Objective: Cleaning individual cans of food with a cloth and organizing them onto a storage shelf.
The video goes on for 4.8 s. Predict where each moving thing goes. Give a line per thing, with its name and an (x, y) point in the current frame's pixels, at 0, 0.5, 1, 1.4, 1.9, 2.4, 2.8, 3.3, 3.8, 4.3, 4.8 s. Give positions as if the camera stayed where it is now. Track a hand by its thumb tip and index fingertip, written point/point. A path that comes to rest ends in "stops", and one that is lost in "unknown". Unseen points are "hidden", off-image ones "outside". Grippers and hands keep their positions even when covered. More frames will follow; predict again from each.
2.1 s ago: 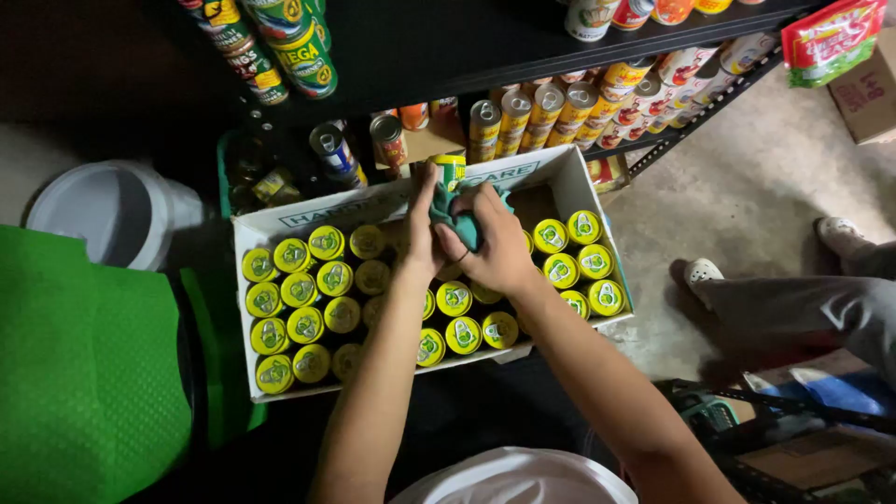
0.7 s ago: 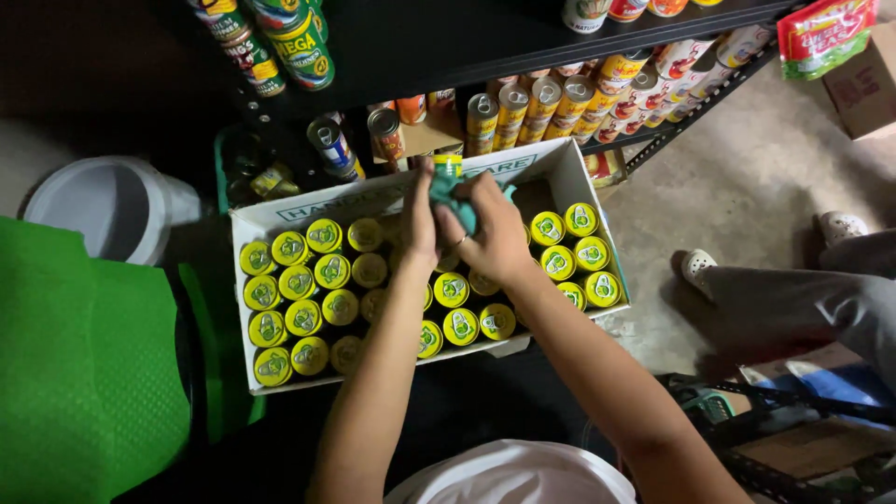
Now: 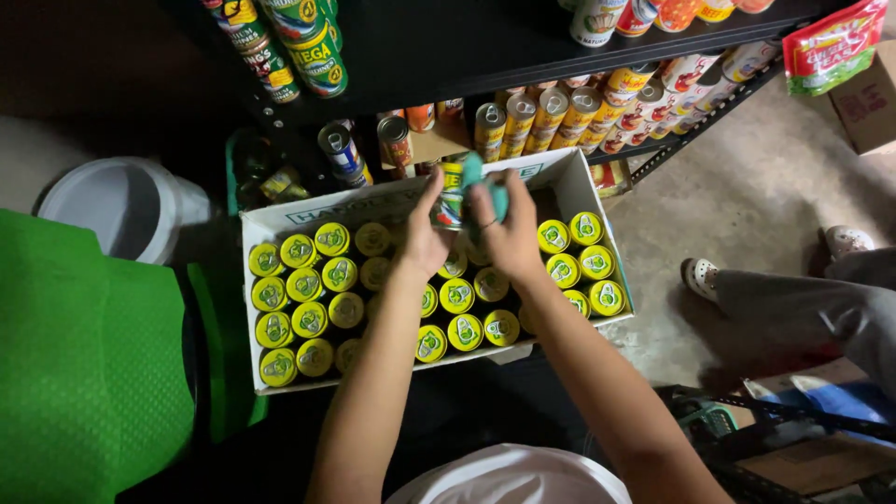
teal cleaning cloth: (484, 193) (483, 185) (481, 191) (469, 194) (465, 212) (467, 212) (471, 215) (469, 219) (464, 217) (465, 213) (488, 211)
green sardine can with yellow lid: (449, 196) (456, 189) (456, 205) (450, 205) (435, 172) (430, 173) (433, 175) (437, 178) (433, 176) (432, 174) (419, 174)
left hand: (440, 166)/(458, 166) (446, 153)/(448, 148) (451, 175)/(457, 164) (452, 181)/(459, 176) (416, 164)/(436, 160) (421, 172)/(434, 168) (426, 174)/(436, 170) (425, 173)/(426, 167) (422, 170)/(397, 165) (423, 170)/(397, 166) (440, 173)/(406, 140)
right hand: (472, 192)/(482, 183) (488, 185)/(494, 170) (466, 193)/(481, 174) (470, 188)/(476, 175) (443, 230)/(444, 205) (443, 217)/(446, 199) (448, 214)/(453, 201) (445, 219)/(450, 204) (439, 218)/(449, 203) (446, 214)/(450, 198) (466, 206)/(474, 195)

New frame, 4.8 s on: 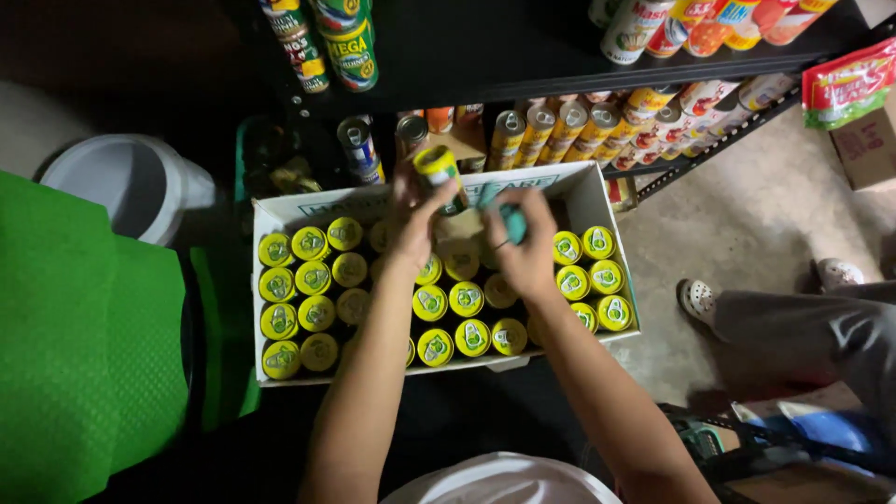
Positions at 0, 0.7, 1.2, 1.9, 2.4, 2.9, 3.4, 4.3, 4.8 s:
teal cleaning cloth: (508, 218) (509, 202) (506, 201) (500, 216) (505, 257) (526, 286) stops
green sardine can with yellow lid: (440, 176) (462, 192) (465, 199) (459, 186) (442, 165) (473, 153) outside (515, 7) (499, 8)
left hand: (461, 177)/(428, 142) (484, 208)/(482, 169) (489, 206)/(485, 174) (486, 207)/(469, 166) (471, 183)/(425, 144) (476, 165)/(454, 128) (538, 18)/outside (497, 62)/(481, 13) (429, 137)/(455, 128)
right hand: (485, 211)/(494, 201) (497, 196)/(500, 192) (495, 192)/(496, 188) (478, 205)/(488, 206) (503, 251)/(504, 226) (481, 192)/(499, 149) (504, 56)/outside (512, 58)/(519, 12) (543, 106)/(568, 49)

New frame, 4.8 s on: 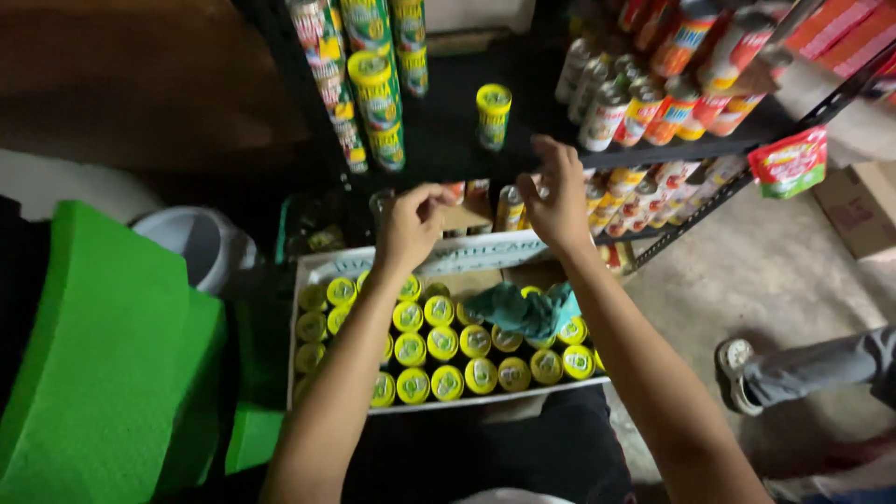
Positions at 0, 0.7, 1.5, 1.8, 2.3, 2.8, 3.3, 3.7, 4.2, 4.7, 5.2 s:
teal cleaning cloth: (524, 309) (531, 300) (507, 287) (513, 242) (488, 240) (490, 235) (488, 235) (482, 250) (488, 240) stops
green sardine can with yellow lid: hidden hidden (480, 248) (467, 248) (470, 256) (468, 263) (467, 264) (477, 253) (469, 258) stops
left hand: (436, 208)/(455, 200) (452, 294)/(430, 283) (474, 236)/(465, 220) (461, 221)/(469, 218) (461, 233)/(462, 233) (468, 246)/(473, 234) (464, 248)/(467, 239) (472, 239)/(469, 233) (472, 234)/(477, 226) (470, 228)/(473, 230) (464, 234)/(476, 233)
right hand: (520, 183)/(532, 144) (508, 297)/(509, 290) (497, 314)/(495, 279) (515, 237)/(525, 224) (483, 254)/(498, 243) (484, 252)/(501, 247) (491, 242)/(498, 242) (476, 263)/(492, 259) (484, 255)/(496, 252) (487, 250)/(497, 250) (493, 246)/(503, 242)

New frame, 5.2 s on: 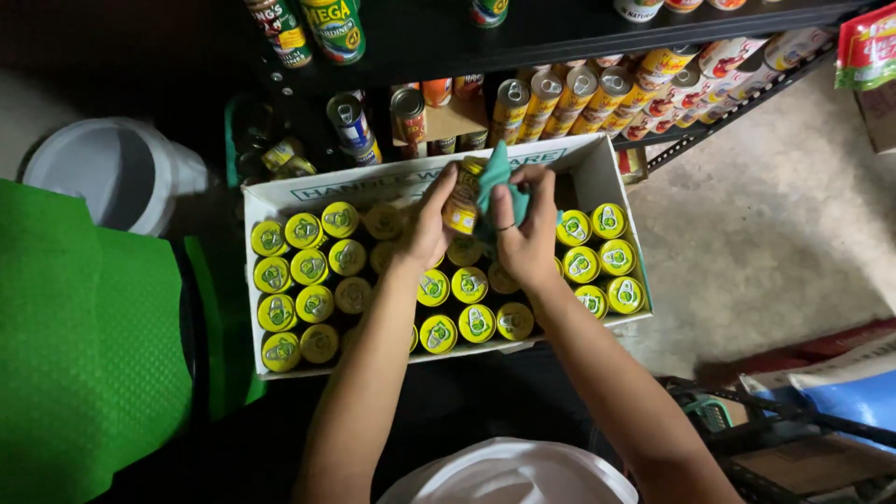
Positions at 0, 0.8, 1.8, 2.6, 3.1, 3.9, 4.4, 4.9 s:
teal cleaning cloth: (500, 190) (488, 205) (508, 199) (499, 215) (506, 207) (506, 215) (504, 202) (505, 213)
green sardine can with yellow lid: (465, 196) (442, 171) (452, 167) (431, 170) (465, 186) (464, 185) (456, 182) (466, 182)
left hand: (459, 166)/(474, 157) (410, 151)/(460, 155) (445, 170)/(451, 161) (468, 180)/(428, 140) (476, 204)/(484, 160) (469, 203)/(471, 163) (466, 193)/(469, 157) (470, 201)/(469, 154)
right hand: (498, 191)/(512, 183) (464, 214)/(483, 195) (484, 193)/(494, 181) (489, 204)/(493, 201) (485, 197)/(483, 182) (473, 204)/(468, 195) (482, 187)/(477, 173) (482, 200)/(478, 196)

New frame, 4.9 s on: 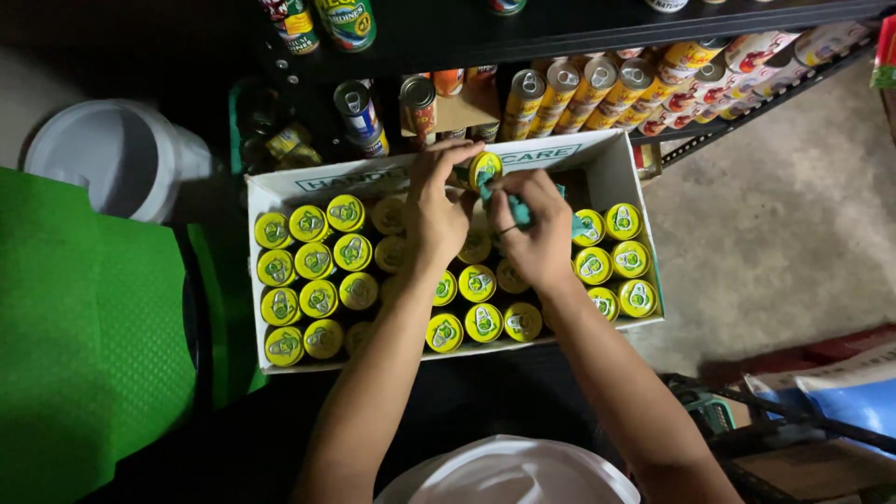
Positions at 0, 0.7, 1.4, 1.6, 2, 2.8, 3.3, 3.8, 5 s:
teal cleaning cloth: (517, 207) (484, 281) (484, 281) (484, 281) (484, 281) (484, 281) (484, 281) (484, 281) (536, 224)
green sardine can with yellow lid: (477, 174) (466, 161) (486, 168) (486, 162) (488, 143) outside outside outside hidden
left hand: (481, 194)/(483, 145) (503, 178)/(447, 136) (484, 173)/(486, 144) (502, 192)/(483, 149) (510, 176)/(480, 138) outside outside (501, 44)/outside (430, 203)/(414, 188)
right hand: (494, 194)/(491, 190) (535, 179)/(542, 152) (496, 191)/(502, 163) (500, 190)/(506, 162) (503, 187)/(509, 150) outside outside (524, 39)/outside (545, 215)/(543, 199)

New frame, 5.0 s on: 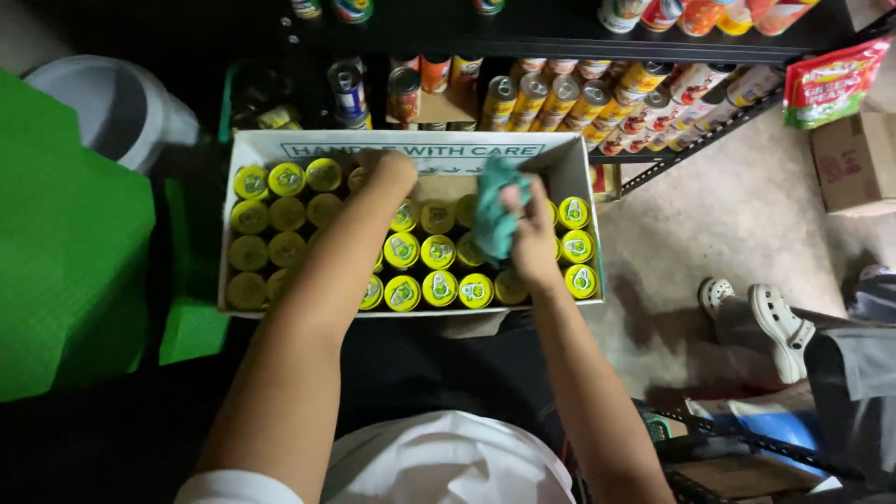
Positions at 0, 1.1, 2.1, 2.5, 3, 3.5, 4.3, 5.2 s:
teal cleaning cloth: (497, 207) (530, 215) (439, 204) (447, 192) (446, 199) (436, 203) (466, 183) (461, 187)
green sardine can with yellow lid: (360, 179) (435, 138) (444, 172) (435, 165) (440, 156) (441, 156) (445, 178) (439, 179)
left hand: (409, 206)/(396, 192) (436, 157)/(411, 115) (428, 153)/(437, 155) (412, 131)/(443, 141) (427, 125)/(455, 130) (422, 142)/(446, 137) (441, 158)/(459, 159) (435, 155)/(451, 162)
right hand: (503, 194)/(502, 181) (553, 171)/(526, 173) (431, 191)/(438, 174) (440, 176)/(447, 164) (430, 198)/(436, 185) (419, 205)/(429, 193) (470, 160)/(478, 153) (463, 164)/(468, 157)

